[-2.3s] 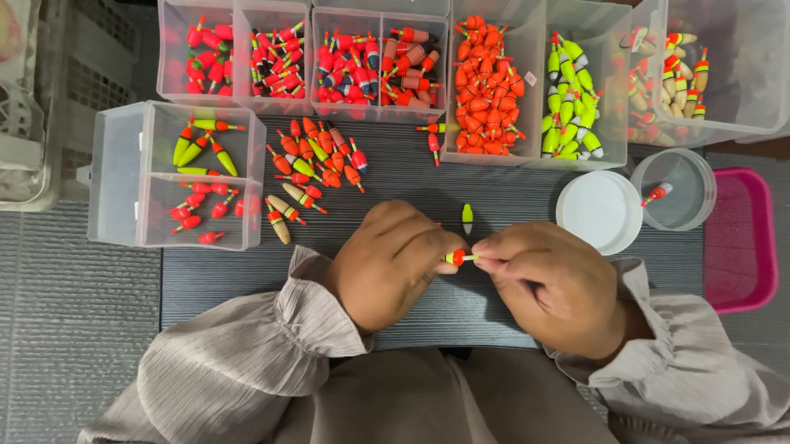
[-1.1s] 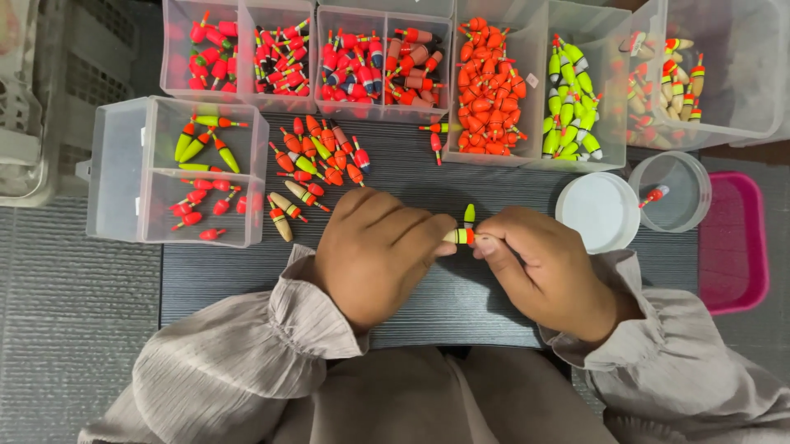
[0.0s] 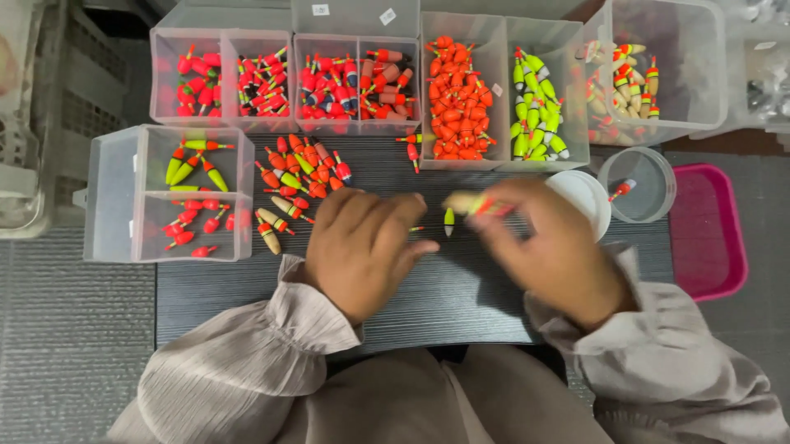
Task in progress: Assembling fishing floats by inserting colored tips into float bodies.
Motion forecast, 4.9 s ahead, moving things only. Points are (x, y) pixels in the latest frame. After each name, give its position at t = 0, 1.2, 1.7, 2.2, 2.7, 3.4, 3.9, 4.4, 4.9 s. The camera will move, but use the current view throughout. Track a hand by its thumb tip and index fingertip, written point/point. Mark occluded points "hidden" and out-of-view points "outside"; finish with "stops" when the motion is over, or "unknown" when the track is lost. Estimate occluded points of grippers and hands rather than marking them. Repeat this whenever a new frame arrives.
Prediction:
neon yellow float body with white end: (449, 221) (450, 226) (461, 234) (468, 249) (465, 239) (454, 232) (465, 208) hidden hidden
thin white and yellow float tip: (416, 228) (478, 186) (495, 233) (487, 244) (486, 232) hidden hidden hidden hidden
left hand: (441, 245)/(419, 208) (460, 240)/(444, 207) (458, 238)/(463, 230) (465, 252)/(467, 245) (466, 247)/(460, 237) (444, 238)/(449, 224) (438, 228)/(417, 200) (335, 179)/(342, 175) (348, 184)/(356, 177)
right hand: (480, 219)/(488, 195) (489, 186)/(478, 182) (501, 244)/(522, 223) (505, 256)/(507, 260) (491, 242)/(485, 232) (468, 232)/(459, 246) (490, 220)/(486, 219) (578, 121)/(578, 122) (488, 194)/(481, 181)

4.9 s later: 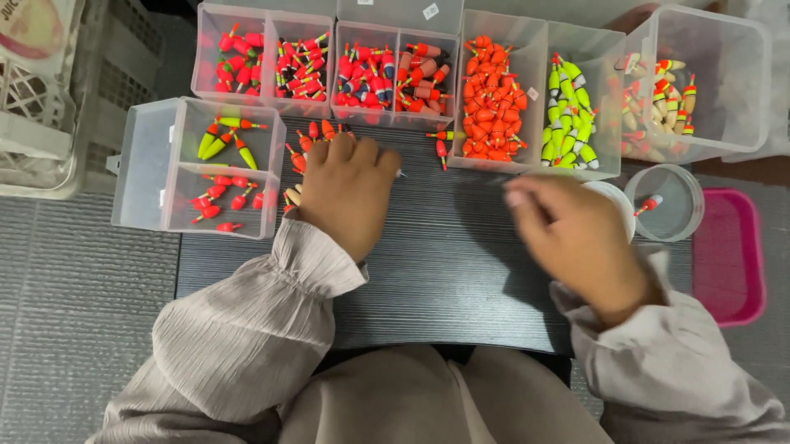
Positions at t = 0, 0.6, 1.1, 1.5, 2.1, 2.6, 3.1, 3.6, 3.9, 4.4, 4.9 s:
red and navy float: hidden (450, 217) (464, 216) (459, 206) (456, 210) (391, 73) hidden hidden hidden hidden hidden
small orange float: (361, 179) (361, 179) (361, 179) (361, 179) (361, 179) (361, 179) (377, 199) (469, 223) stops
left hand: (377, 175)/(385, 169) (441, 221)/(438, 211) (449, 216)/(448, 206) (443, 206)/(447, 202) (440, 209)/(441, 198) (469, 389)/(489, 392) (475, 405)/(479, 405) (456, 247)/(452, 217) (451, 226)/(453, 222) stops
right hand: (518, 197)/(511, 184) (453, 225)/(451, 214) (465, 220)/(463, 208) (460, 208)/(463, 196) (454, 216)/(460, 197) (402, 96)/(408, 64) (367, 209)/(363, 194) (457, 227)/(474, 223) (456, 231)/(475, 219) (457, 227)/(467, 203) (464, 222)/(466, 205)

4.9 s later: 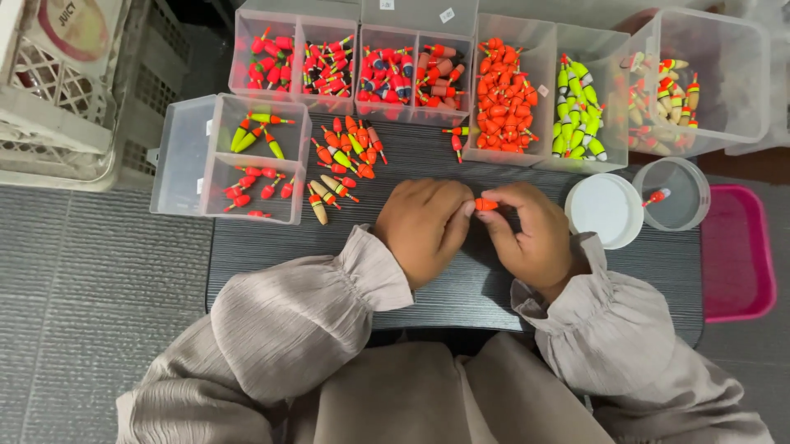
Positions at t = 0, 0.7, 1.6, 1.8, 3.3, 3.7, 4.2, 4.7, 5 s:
small orange float: (365, 171) (365, 171) hidden hidden (472, 194) (470, 195) (469, 194) (468, 192) hidden
beige float with orange top: (322, 192) (322, 192) (322, 192) (322, 192) (322, 192) (322, 192) (322, 192) (322, 192) (359, 196)
left hand: (471, 207)/(472, 203) (471, 204)/(469, 204) (390, 166)/(393, 158) (373, 164)/(378, 156) (472, 198)/(471, 188) (471, 200)/(466, 190) (470, 200)/(460, 189) (466, 201)/(464, 180) (389, 168)/(379, 166)
right hand: (483, 208)/(485, 192) (479, 214)/(484, 191) (524, 152)/(545, 117) (524, 158)/(546, 118) (489, 197)/(482, 193) (488, 198)/(479, 206) (485, 196)/(475, 202) (480, 195)/(475, 198) (535, 155)/(535, 123)

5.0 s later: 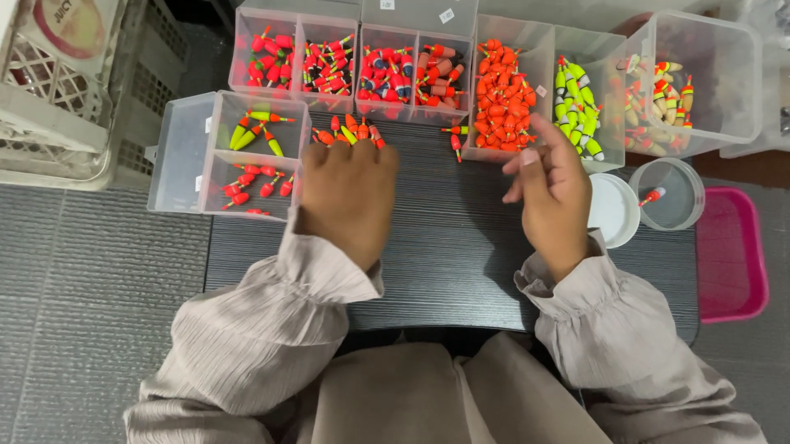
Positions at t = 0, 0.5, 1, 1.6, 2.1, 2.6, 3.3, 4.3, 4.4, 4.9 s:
beige float with orange top: (358, 194) (421, 199) (486, 205) (482, 199) (482, 192) (483, 191) (485, 194) (521, 159) (603, 120) hidden
left hand: (388, 166)/(378, 164) (394, 176)/(389, 177) (472, 203)/(469, 192) (464, 197)/(460, 185) (461, 189)/(458, 181) (460, 190)/(462, 184) (463, 193)/(463, 189) (448, 176)/(450, 162) (438, 175)/(444, 170) (422, 178)/(419, 173)
right hand: (532, 153)/(532, 122) (502, 172)/(502, 137) (470, 206)/(478, 188) (490, 194)/(480, 197) (476, 201)/(490, 179) (484, 196)/(495, 180) (487, 201)/(490, 182) (526, 168)/(526, 164) (610, 137)/(607, 131) (508, 160)/(521, 167)

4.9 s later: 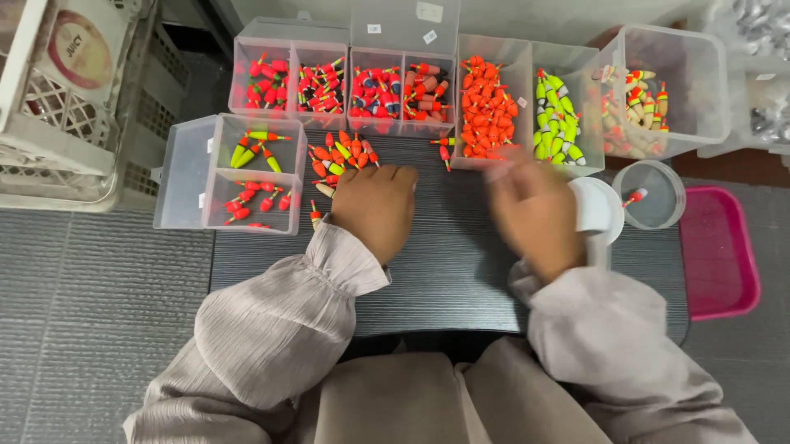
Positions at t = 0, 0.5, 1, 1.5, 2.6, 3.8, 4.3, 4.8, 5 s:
small red float: (444, 154) (413, 167) (389, 162) (407, 170) (474, 190) (456, 220) (453, 188) (434, 174) (423, 168)
left hand: (412, 187)/(409, 182) (401, 196)/(400, 189) (363, 157)/(366, 151) (393, 165)/(390, 171) (416, 222)/(407, 224) (442, 214)/(437, 222) (433, 188)/(435, 190) (424, 178)/(418, 172) (411, 170)/(406, 171)
right hand: (491, 167)/(504, 173) (427, 189)/(439, 176) (390, 197)/(397, 165) (403, 176)/(401, 159) (479, 194)/(467, 187) (469, 222)/(450, 211) (462, 188)/(452, 192) (436, 173)/(429, 170) (418, 175)/(415, 166)

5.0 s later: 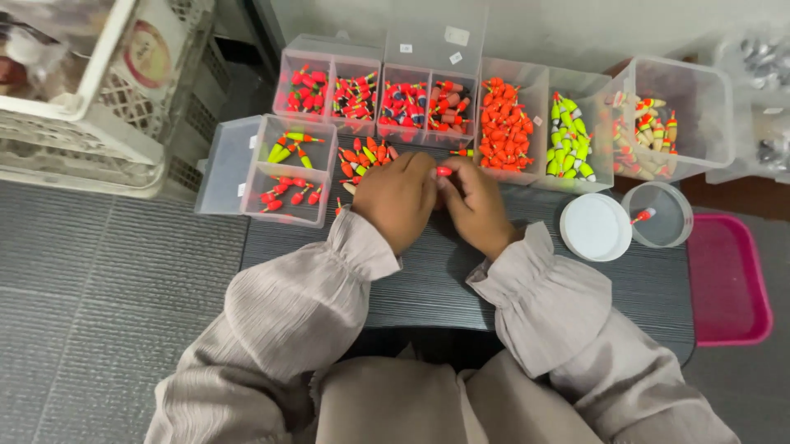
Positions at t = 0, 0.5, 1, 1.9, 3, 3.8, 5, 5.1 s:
small red float: (444, 171) (411, 177) hidden hidden hidden hidden hidden hidden
beige float with orange top: (339, 211) (342, 216) (344, 220) (407, 188) (410, 189) (417, 195) hidden hidden
left hand: (433, 173)/(428, 174) (387, 187)/(386, 199) (374, 249)/(353, 228) (398, 182)/(408, 180) (405, 192)/(409, 181) (408, 187)/(414, 190) (404, 191)/(409, 180) (403, 193)/(409, 182)
right hand: (439, 178)/(437, 170) (445, 177)/(432, 186) (422, 194)/(422, 185) (423, 195)/(416, 192) (427, 196)/(421, 196) (432, 199)/(425, 198) (442, 156)/(441, 162) (440, 156)/(438, 159)

